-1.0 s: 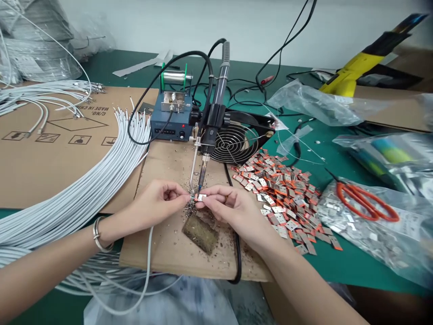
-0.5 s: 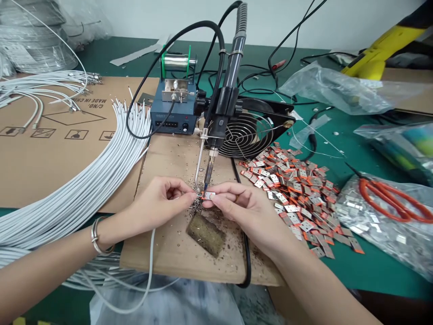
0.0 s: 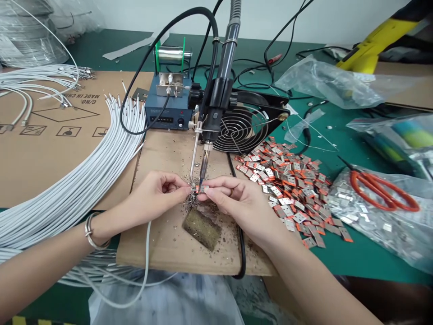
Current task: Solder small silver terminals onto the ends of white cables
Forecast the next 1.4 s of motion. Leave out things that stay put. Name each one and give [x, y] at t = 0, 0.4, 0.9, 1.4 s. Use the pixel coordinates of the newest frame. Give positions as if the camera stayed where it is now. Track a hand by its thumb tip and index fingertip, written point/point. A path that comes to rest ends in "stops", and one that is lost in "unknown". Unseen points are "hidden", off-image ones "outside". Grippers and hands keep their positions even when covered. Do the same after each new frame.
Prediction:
white cable: [147, 250] [148, 268] outside [159, 282]
small silver terminal with orange edge: [202, 190] [205, 208] [214, 286] [181, 293]
left hand: [194, 190]/[190, 198] [195, 213]/[191, 221] [194, 287]/[191, 307] outside/[191, 318]
right hand: [202, 192]/[202, 187] [205, 210]/[203, 205] [223, 284]/[212, 276] [198, 228]/[204, 227]

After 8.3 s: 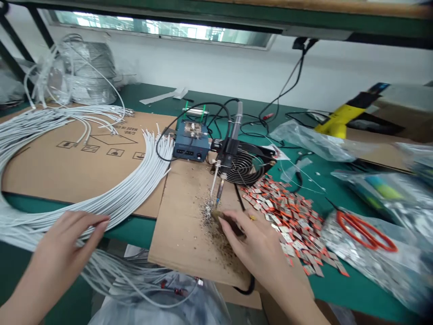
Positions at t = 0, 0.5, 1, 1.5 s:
brown cleaning sponge: [227, 222] [217, 231] stops
white cable: hidden [107, 219] [185, 170] [208, 300]
right hand: [226, 220]/[222, 217] [279, 250]/[270, 253] [267, 270]/[268, 291] [220, 290]/[216, 296]

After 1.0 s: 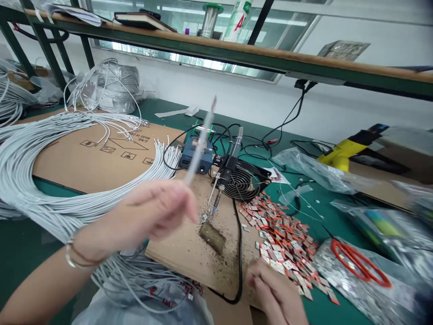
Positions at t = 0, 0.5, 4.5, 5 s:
white cable: [193, 167] [197, 292] hidden hidden
left hand: [190, 189]/[190, 224] [199, 285]/[195, 310] unknown
right hand: [253, 274]/[253, 294] [209, 284]/[205, 289] unknown

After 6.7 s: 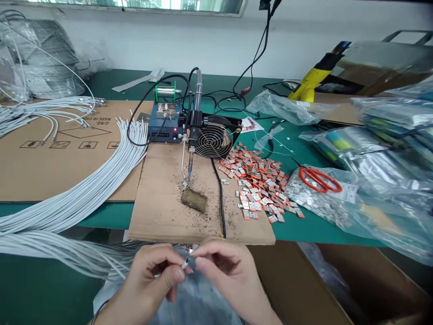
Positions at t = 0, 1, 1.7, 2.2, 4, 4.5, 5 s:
white cable: [183, 266] [173, 267] [178, 270] [177, 280] hidden [133, 232] [146, 212]
small silver terminal with orange edge: hidden hidden hidden hidden [255, 198] [243, 188] [194, 186]
left hand: [187, 269]/[186, 286] [176, 263]/[167, 278] [178, 269]/[174, 285] [180, 279]/[180, 297] unknown
right hand: [194, 256]/[189, 259] [180, 264]/[173, 260] [178, 262]/[188, 281] [180, 279]/[181, 285] [256, 200]/[253, 199] [243, 189]/[242, 192] [192, 187]/[192, 186]

